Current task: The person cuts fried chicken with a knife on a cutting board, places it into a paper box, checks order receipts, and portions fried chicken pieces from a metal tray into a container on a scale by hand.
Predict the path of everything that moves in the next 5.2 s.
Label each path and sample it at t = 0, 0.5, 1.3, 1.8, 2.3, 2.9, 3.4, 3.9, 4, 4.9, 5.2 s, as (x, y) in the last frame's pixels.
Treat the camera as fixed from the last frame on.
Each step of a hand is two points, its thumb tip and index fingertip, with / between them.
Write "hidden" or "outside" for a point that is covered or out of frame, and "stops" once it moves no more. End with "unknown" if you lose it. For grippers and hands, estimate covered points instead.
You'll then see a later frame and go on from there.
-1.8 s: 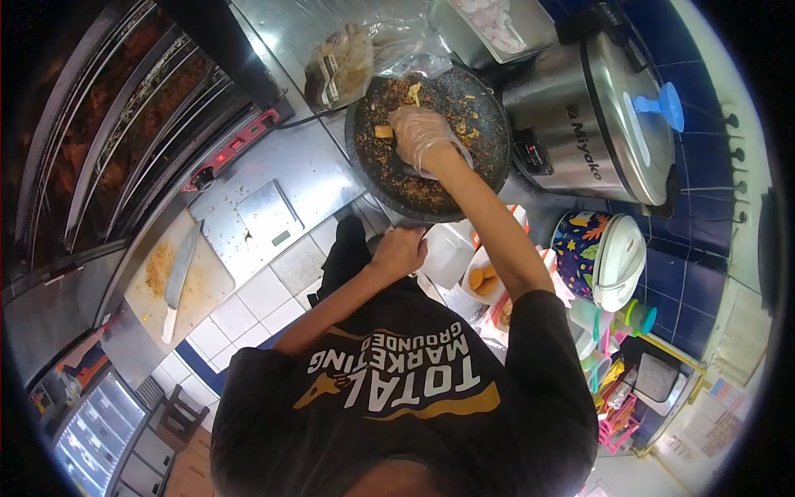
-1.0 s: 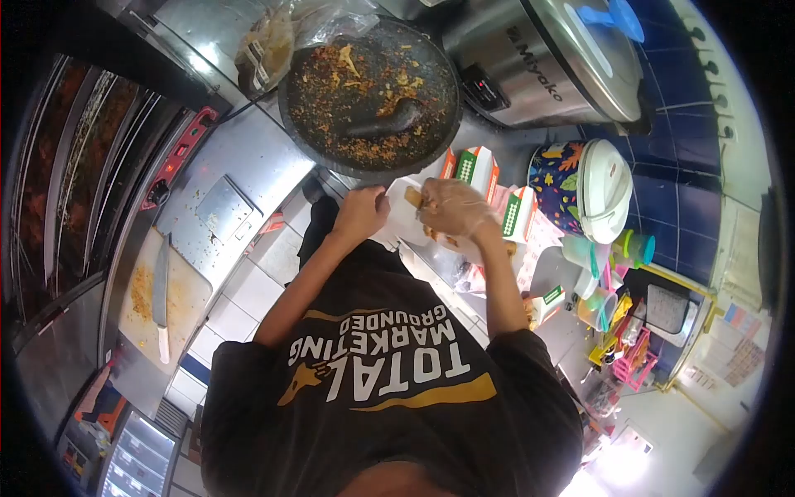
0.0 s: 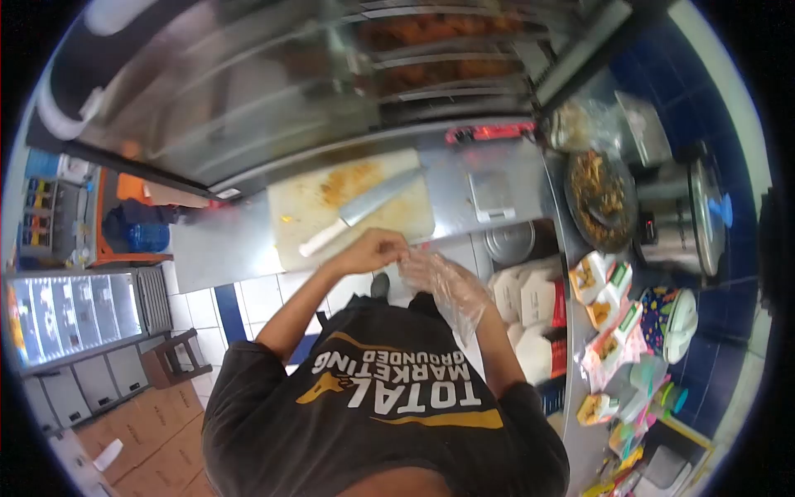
sliding glass door: (267, 81) (267, 81) (267, 81) (268, 82) (351, 61) (446, 36) stops
long order receipt: hidden (64, 102) (64, 102) (64, 102) (64, 102) (64, 102) (71, 101) (86, 90) (87, 88) (70, 91) (70, 91)
left hand: (404, 255)/(405, 253) (334, 249)/(324, 226) (344, 255)/(334, 241) (297, 241)/(294, 231) (300, 259)/(295, 244) (192, 180)/(193, 178) (76, 154)/(70, 135) (99, 139)/(93, 126) (101, 135)/(95, 123) (111, 135)/(107, 123) (294, 230)/(291, 228)
right hand: (438, 259)/(410, 252) (459, 234)/(431, 232) (374, 219)/(373, 211) (336, 67)/(349, 48) (462, 52)/(479, 43) (583, 67)/(602, 72) (446, 81)/(463, 82) (209, 256)/(210, 244) (193, 424)/(199, 408) (158, 398)/(177, 403) (392, 231)/(394, 234)

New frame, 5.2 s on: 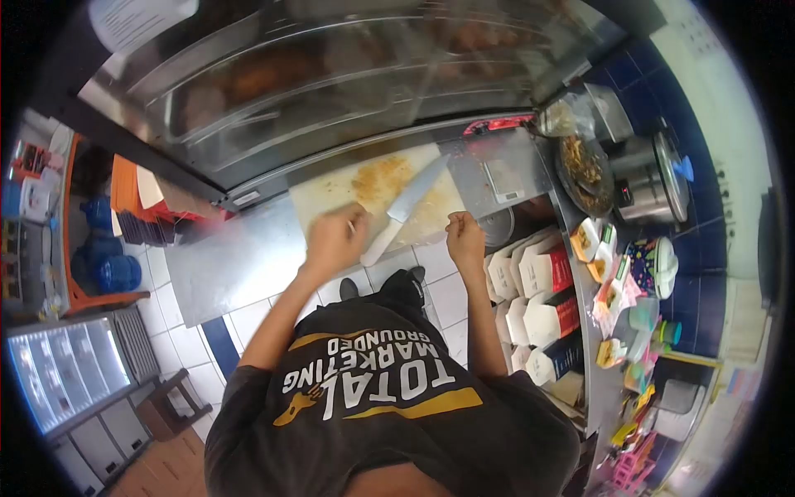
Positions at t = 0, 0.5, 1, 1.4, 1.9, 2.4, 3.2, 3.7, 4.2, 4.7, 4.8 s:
white-handled knife: (405, 209) (402, 204) (389, 200) stops
left hand: (366, 220)/(358, 219) (378, 240)/(376, 224) (415, 257)/(412, 240) (415, 280)/(418, 269) (453, 290)/(459, 283) (505, 189)/(497, 162) (416, 133)/(416, 128) (431, 160)/(433, 147) (430, 137)/(421, 124) (522, 212)/(520, 206) (524, 224)/(523, 219)
right hand: (452, 213)/(449, 218) (428, 215)/(425, 223) (416, 244)/(402, 232) (461, 214)/(414, 211) (478, 213)/(429, 214) (502, 137)/(465, 142) (472, 144)/(443, 156) (491, 154)/(440, 176) (503, 149)/(444, 147) (529, 145)/(488, 126) (530, 146)/(492, 127)

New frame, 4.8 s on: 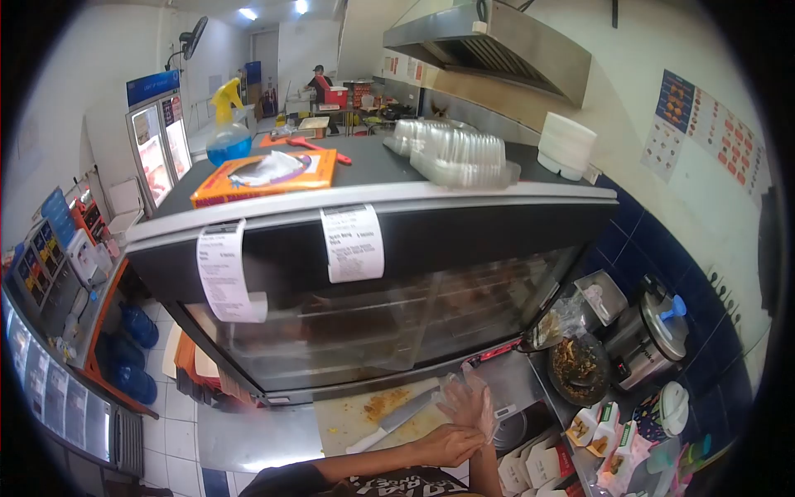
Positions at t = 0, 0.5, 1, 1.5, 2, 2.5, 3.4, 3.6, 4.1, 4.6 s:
white-handled knife: (395, 420) (395, 420) (405, 414) (389, 417) (398, 423) (380, 449) (415, 426) (415, 420) (423, 423) (426, 429)
fried chicken piece: hidden hidden hidden hidden (552, 248) (490, 353) (422, 421) stops
sliding glass door: (484, 311) (484, 311) (480, 296) (381, 345) stops
left hand: (477, 445)/(477, 441) (487, 391)/(487, 389) (414, 430)/(408, 420) (381, 453)/(371, 440) (389, 457)/(385, 451) (381, 478)/(376, 478) (408, 446)/(399, 443) (409, 438)/(401, 435) (417, 441)/(409, 438) (419, 446)/(411, 445)
right hand: (490, 386)/(466, 372) (564, 330)/(528, 322) (549, 303)/(553, 294) (526, 254)/(536, 249) (568, 235)/(557, 234) (511, 344)/(501, 344) (430, 433)/(435, 421) (430, 434)/(434, 422) (430, 435)/(434, 422) (434, 436)/(440, 423)

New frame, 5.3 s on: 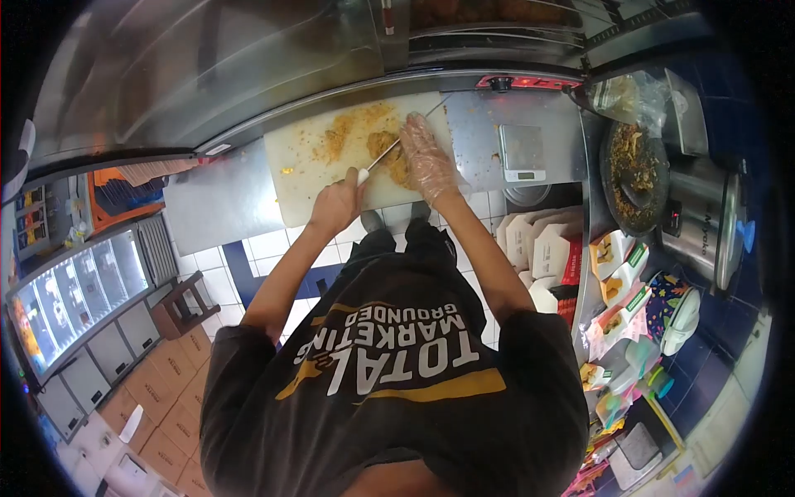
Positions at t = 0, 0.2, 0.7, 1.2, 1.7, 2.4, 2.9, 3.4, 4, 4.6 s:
white-handled knife: (384, 155) (382, 153) (364, 150) (326, 155) stops
fried chicken piece: (396, 159) (396, 159) (396, 159) (396, 159) (396, 159) (396, 159) (379, 142) (377, 134) (335, 175) (305, 223)
paper box with green and orange lid: hidden hidden hidden hidden (461, 172) (400, 220) (336, 272) (315, 222) (301, 197) (231, 294)
left hand: (362, 185)/(352, 181) (358, 182)/(347, 175) (322, 195)/(316, 180) (412, 252)/(419, 237) (407, 165)/(389, 162) (381, 239)/(357, 212) (336, 309)/(309, 261) (315, 260)/(295, 204) (312, 229)/(304, 173) (315, 235)/(297, 180)
right hand: (411, 156)/(403, 130) (414, 149)/(405, 123) (476, 198)/(488, 180) (459, 264)/(464, 257) (469, 304)/(472, 303) (422, 212)/(441, 180) (371, 179)/(362, 137) (373, 147)/(370, 128) (340, 206)/(331, 179) (350, 192)/(352, 169)

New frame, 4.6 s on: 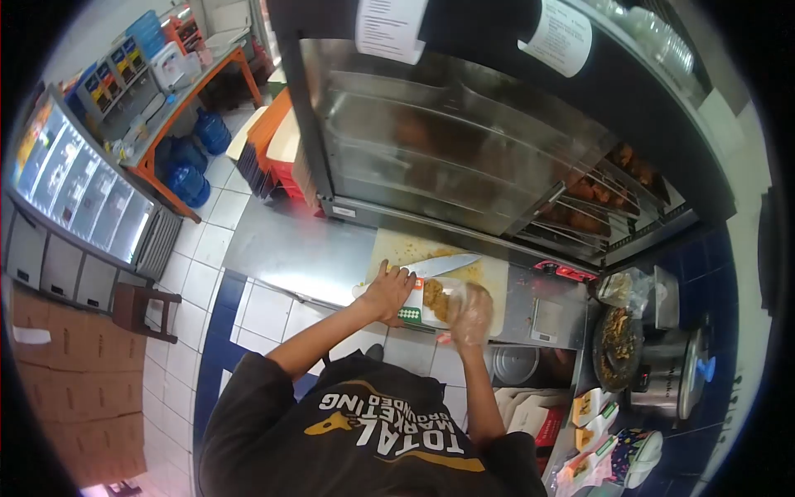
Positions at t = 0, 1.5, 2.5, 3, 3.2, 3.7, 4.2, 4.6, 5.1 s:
fried chicken piece: (437, 299) outside outside (568, 496) stops
paper box with green and orange lid: (426, 302) outside outside (578, 495) stops
left hand: (401, 322)/(411, 274) (464, 491)/(479, 480) (380, 393)/(389, 372) (379, 359)/(384, 349) (367, 354)/(371, 349) (352, 332)/(350, 332) (361, 325)/(361, 321) (367, 352)/(368, 351) (361, 343)/(357, 344)
right hand: (453, 300)/(463, 284) outside (488, 427)/(494, 423) (397, 360)/(381, 356) (385, 354)/(369, 354) (372, 355)/(361, 349) (390, 364)/(370, 355) (408, 359)/(376, 350) (413, 360)/(378, 346)

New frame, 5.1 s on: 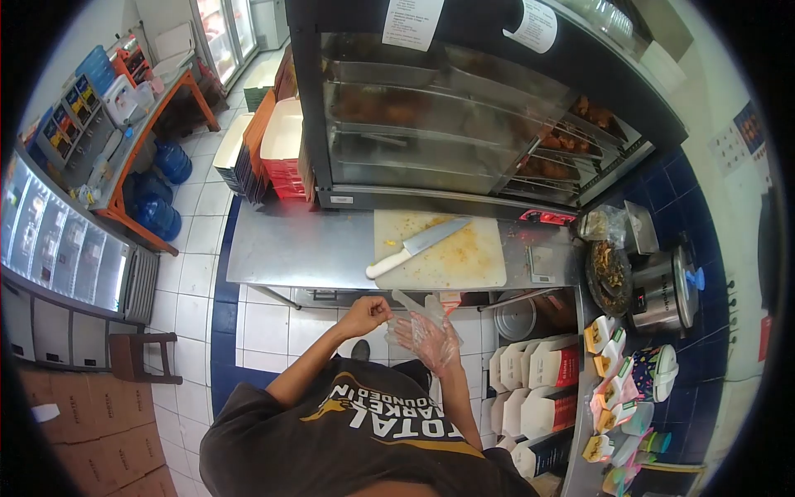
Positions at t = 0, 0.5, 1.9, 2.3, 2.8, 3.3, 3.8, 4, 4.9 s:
left hand: (391, 315)/(387, 317) (388, 295)/(388, 296) (456, 328)/(457, 315) (492, 366)/(490, 363) (460, 213)/(458, 199) (393, 110)/(373, 79) (397, 47)/(395, 55) (390, 39)/(390, 50) (376, 47)/(379, 47)
right hand: (447, 314)/(409, 311) (468, 315)/(425, 309) (487, 300)/(461, 281) (530, 310)/(501, 291) (563, 317)/(546, 307) (542, 291)/(531, 287) (509, 288)/(498, 282) (504, 290)/(493, 284) (537, 141)/(543, 138)

